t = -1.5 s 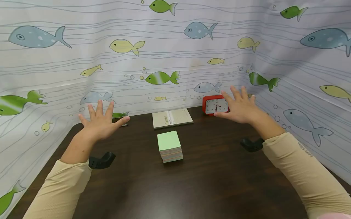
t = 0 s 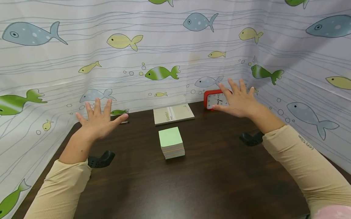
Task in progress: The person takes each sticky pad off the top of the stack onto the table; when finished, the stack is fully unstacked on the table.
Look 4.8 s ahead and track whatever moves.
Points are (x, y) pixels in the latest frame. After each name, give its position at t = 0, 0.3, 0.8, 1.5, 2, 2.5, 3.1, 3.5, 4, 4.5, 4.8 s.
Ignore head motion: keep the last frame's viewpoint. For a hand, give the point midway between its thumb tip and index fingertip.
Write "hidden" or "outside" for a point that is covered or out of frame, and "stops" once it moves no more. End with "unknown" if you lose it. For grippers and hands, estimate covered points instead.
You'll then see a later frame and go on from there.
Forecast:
green sticky note pad: (171, 137) (171, 137) (171, 137) (171, 137) (171, 137) (170, 137) (173, 135) (183, 131) (192, 130) (196, 138) (194, 141)

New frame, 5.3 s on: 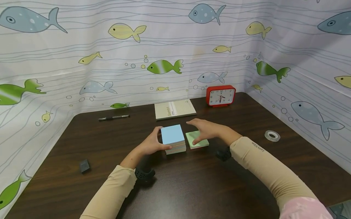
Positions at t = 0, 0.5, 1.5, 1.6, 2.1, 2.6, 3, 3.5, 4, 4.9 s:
blue sticky note pad: (173, 134) (173, 134) (173, 135) (175, 134) (186, 131) (195, 130) (202, 131) (208, 131) (213, 132) (214, 135)
right hand: (187, 134) (172, 133) (169, 136) (171, 135) (182, 132) (192, 131) (199, 131) (205, 131) (211, 131) (215, 134)

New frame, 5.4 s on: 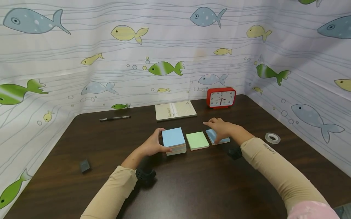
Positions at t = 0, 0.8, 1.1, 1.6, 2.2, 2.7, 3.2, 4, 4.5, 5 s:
blue sticky note pad: (173, 137) (173, 137) (175, 139) (173, 140) (181, 138) (197, 135) (210, 134) (222, 133) (231, 132) (236, 131)
right hand: (206, 134) (181, 138) (173, 137) (170, 140) (178, 138) (193, 135) (206, 134) (221, 133) (230, 132) (236, 131)

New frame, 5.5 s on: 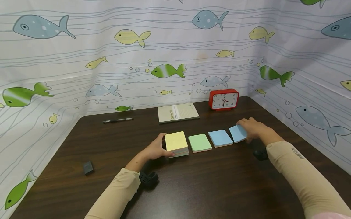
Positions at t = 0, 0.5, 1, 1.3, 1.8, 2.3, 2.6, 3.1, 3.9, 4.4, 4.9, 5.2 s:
yellow sticky note pad: (176, 141) (176, 141) (176, 141) (176, 141) (176, 141) (176, 141) (175, 141) (175, 141) (181, 147) (181, 161) (180, 170) (183, 171)
right hand: (240, 134) (230, 129) (218, 132) (207, 136) (189, 140) (178, 140) (174, 141) (174, 141) (179, 149) (178, 163) (177, 172) (174, 167)

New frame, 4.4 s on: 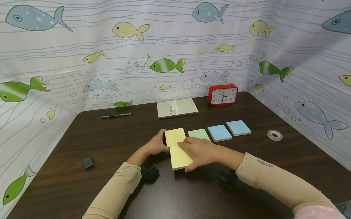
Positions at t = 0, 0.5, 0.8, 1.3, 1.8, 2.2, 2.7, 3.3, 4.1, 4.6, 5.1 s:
yellow sticky note pad: (181, 156) (180, 165) (183, 166) stops
yellow sticky note pad: (175, 137) (175, 137) (175, 137) (175, 137) (175, 137) (175, 137) (173, 138) (175, 137) (190, 141) (198, 147) (204, 155)
right hand: (178, 158) (177, 167) (174, 162) (178, 143) (179, 133) (174, 135) (172, 138) (173, 138) (188, 144) (196, 149) (203, 158)

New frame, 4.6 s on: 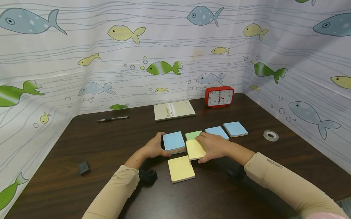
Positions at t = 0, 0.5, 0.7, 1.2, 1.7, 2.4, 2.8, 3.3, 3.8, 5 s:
yellow sticky note pad: (196, 149) (202, 157) (204, 160) (206, 163) stops
right hand: (194, 151) (200, 160) (203, 162) (200, 162) (192, 150) (184, 143) (180, 142) (172, 143) (169, 144) (173, 145)

